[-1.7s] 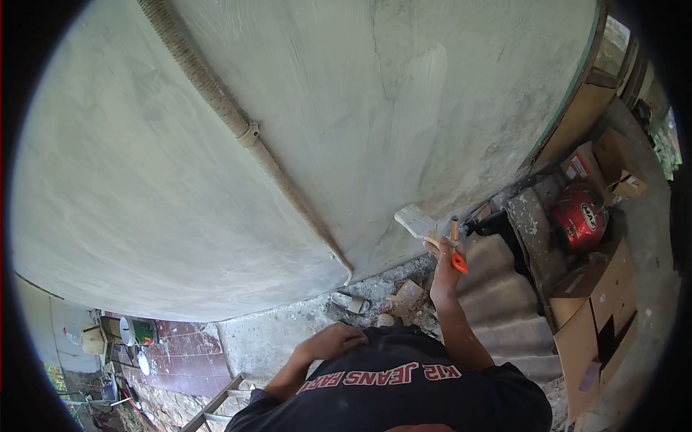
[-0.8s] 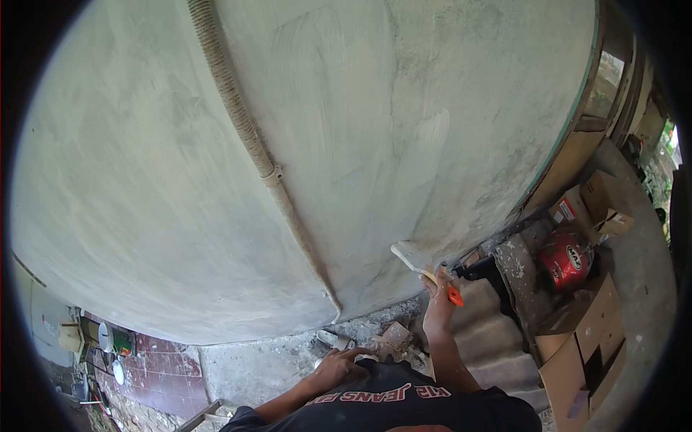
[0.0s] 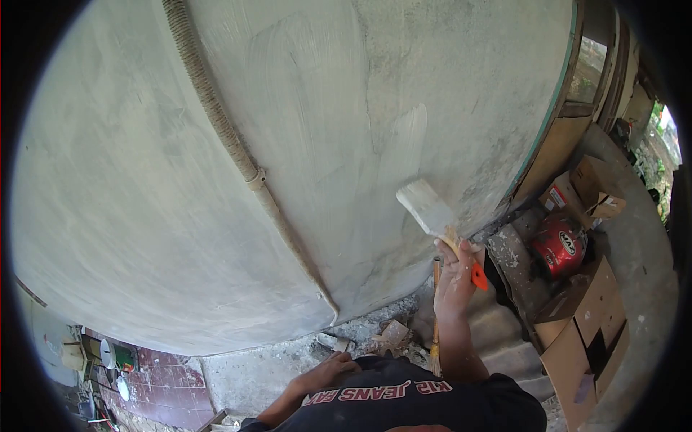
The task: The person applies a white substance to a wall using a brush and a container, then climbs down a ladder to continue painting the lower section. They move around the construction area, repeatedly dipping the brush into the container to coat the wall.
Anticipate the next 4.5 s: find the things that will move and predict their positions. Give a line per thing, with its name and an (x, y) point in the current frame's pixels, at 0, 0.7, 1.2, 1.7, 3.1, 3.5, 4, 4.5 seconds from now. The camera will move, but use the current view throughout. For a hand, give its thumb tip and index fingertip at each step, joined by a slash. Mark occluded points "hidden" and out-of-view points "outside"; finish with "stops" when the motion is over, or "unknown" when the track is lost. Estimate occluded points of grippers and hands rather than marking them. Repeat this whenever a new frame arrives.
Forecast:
paintbrush with orange-tipped handle: (441, 225) (408, 260) (428, 178) (413, 160) (419, 171) (405, 281) (429, 218) (419, 226)
left hand: (354, 376)/(362, 371) (327, 334)/(333, 338) (336, 341)/(337, 356) (292, 346)/(307, 363) (271, 338)/(291, 353) (286, 337)/(302, 354) (304, 341)/(324, 354) (305, 340)/(331, 351)
right hand: (463, 242)/(462, 245) (418, 272)/(422, 274) (461, 195)/(459, 202) (432, 184)/(438, 190) (445, 195)/(444, 203) (417, 283)/(418, 284) (450, 223)/(450, 229) (437, 242)/(439, 248)

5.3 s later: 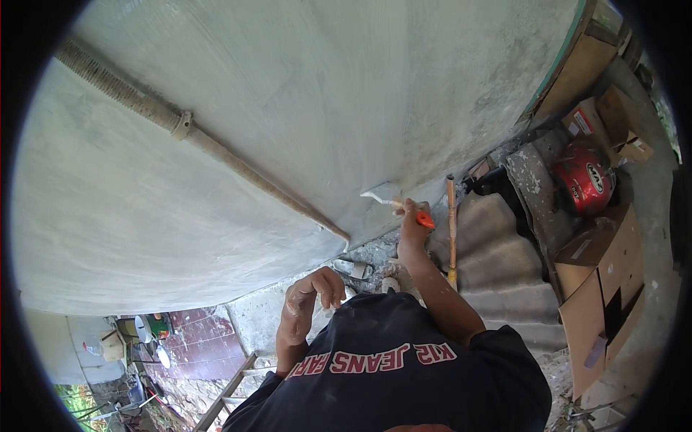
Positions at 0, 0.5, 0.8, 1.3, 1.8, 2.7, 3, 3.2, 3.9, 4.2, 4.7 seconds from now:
paintbrush with orange-tipped handle: (394, 204) (408, 139) (396, 208) (391, 212) (462, 12) (418, 198) (422, 117) outside (407, 81) (416, 203) outside
left hand: (281, 300)/(326, 307) (284, 306)/(327, 303) (276, 303)/(323, 301) (277, 316)/(324, 311) (289, 321)/(338, 314) (272, 315)/(322, 313) (281, 309)/(325, 313) (311, 329)/(342, 318) (334, 297)/(339, 293) (345, 303)/(347, 299) (316, 344)/(322, 324)
right hand: (407, 202)/(408, 208) (432, 162)/(439, 171) (406, 214)/(408, 220) (400, 208)/(402, 213) (520, 46)/(523, 55) (435, 197)/(438, 197) (461, 125)/(463, 116) outside (444, 106)/(456, 125) (434, 201)/(436, 204) outside

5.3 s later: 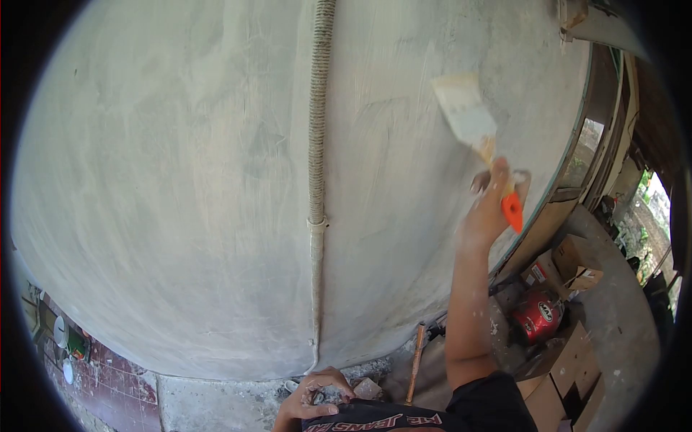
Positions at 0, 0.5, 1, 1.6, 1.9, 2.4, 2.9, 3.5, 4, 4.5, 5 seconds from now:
paintbrush with orange-tipped handle: (479, 135) (419, 328) (480, 224) (450, 255) (404, 339) (405, 302) (442, 244) (370, 348) (362, 349) (443, 283) (401, 315)
left hand: (339, 411)/(350, 394) (360, 414)/(373, 398) (340, 422)/(357, 405) (342, 418)/(358, 401) (370, 424)/(386, 408) (326, 427)/(362, 419) (323, 425)/(366, 417) (322, 427)/(352, 416) (321, 430)/(346, 421) (345, 416)/(372, 413) (325, 417)/(358, 410)
right hand: (502, 158)/(504, 180) (428, 332)/(429, 338) (504, 234)/(503, 238) (463, 273)/(462, 283) (414, 339)/(415, 340) (424, 309)/(421, 312) (462, 264)/(462, 270) (374, 352)/(378, 354) (368, 347)/(367, 351) (459, 302)/(456, 302) (409, 326)/(413, 329)

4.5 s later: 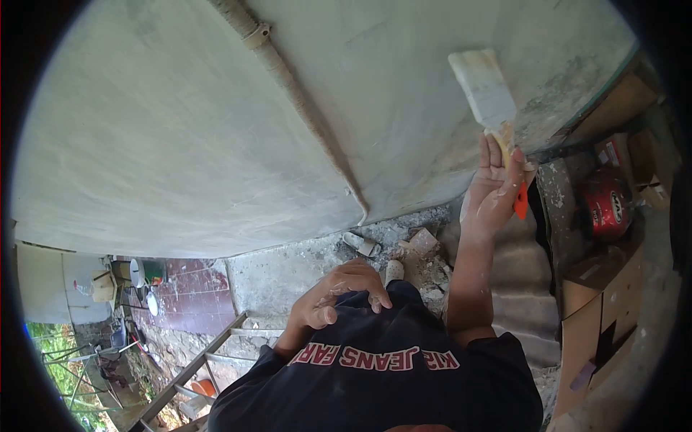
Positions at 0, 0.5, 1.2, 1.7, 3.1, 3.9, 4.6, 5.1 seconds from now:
paintbrush with orange-tipped handle: (497, 119) (446, 160) (472, 77) (485, 131) (282, 265) (186, 340) (165, 359) (153, 364)
left hand: (327, 316)/(384, 302) (306, 313)/(369, 295) (304, 342)/(371, 310) (285, 331)/(361, 307) (239, 338)/(240, 331) (182, 415)/(193, 405) (178, 407)/(179, 406) (185, 407)/(187, 408)
right hand: (520, 152)/(517, 153) (456, 175)/(461, 180) (512, 109)/(508, 120) (495, 148)/(498, 158) (287, 258)/(298, 251) (176, 330)/(181, 326) (152, 348)/(156, 346) (142, 354)/(144, 353)

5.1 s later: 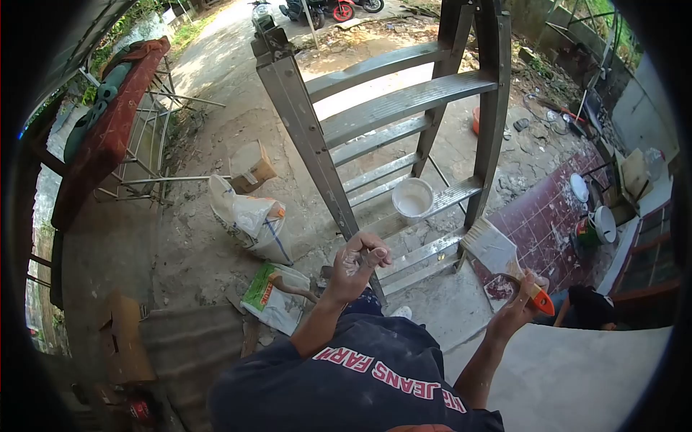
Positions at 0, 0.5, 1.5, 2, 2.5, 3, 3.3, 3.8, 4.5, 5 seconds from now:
paintbrush with orange-tipped handle: (505, 262) (447, 194) (434, 190) (454, 209) (456, 210) (466, 211) (493, 207) (454, 199) (486, 144) (471, 164)
left hand: (382, 255)/(384, 248) (424, 236)/(387, 174) (423, 224)/(390, 175) (427, 230)/(391, 175) (427, 235)/(386, 174) (424, 239)/(383, 175) (424, 243)/(383, 176) (423, 239)/(383, 179) (425, 242)/(385, 181) (421, 243)/(379, 181)
right hand: (529, 281)/(529, 274) (458, 186)/(462, 192) (430, 185)/(438, 192) (484, 206)/(482, 208) (466, 224)/(463, 224) (459, 225)/(458, 228) (488, 214)/(486, 215) (473, 198)/(480, 202) (520, 152)/(537, 143) (501, 163)/(515, 166)

